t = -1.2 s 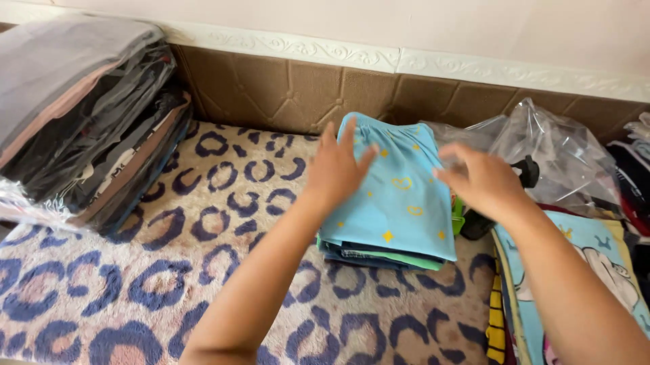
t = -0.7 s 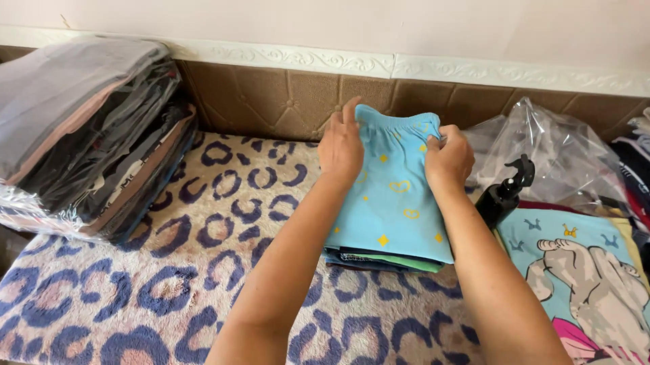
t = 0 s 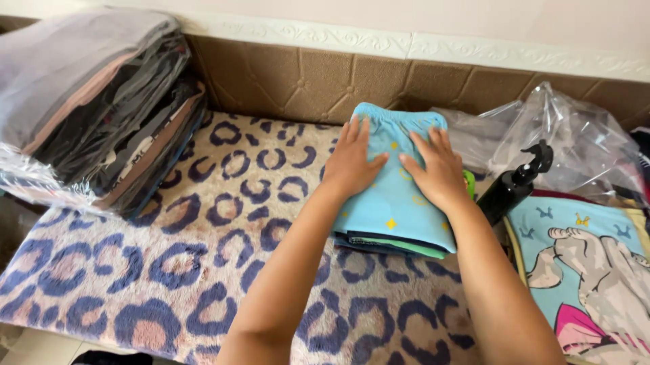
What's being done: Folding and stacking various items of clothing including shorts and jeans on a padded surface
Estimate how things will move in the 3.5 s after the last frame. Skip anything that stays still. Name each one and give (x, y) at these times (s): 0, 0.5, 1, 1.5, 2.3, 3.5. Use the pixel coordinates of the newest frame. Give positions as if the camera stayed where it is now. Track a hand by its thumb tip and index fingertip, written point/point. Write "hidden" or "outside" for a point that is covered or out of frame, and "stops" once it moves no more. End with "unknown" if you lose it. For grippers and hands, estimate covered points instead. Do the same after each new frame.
black spray bottle: (510, 190) (509, 187) (490, 223) (517, 197) (510, 198) (510, 198)
light blue elephant print shirt: (584, 279) (584, 279) (584, 279) (584, 279) (585, 278) (598, 256)
left hand: (387, 155)/(366, 121) (372, 162)/(355, 130) (347, 184)/(337, 146) (347, 187)/(340, 145) (539, 271)/(516, 248) (561, 258)/(569, 220)
right hand: (402, 157)/(412, 135) (503, 175)/(540, 162) (462, 222)/(463, 206) (507, 174)/(532, 165) (596, 260)/(600, 247) (597, 252)/(592, 251)

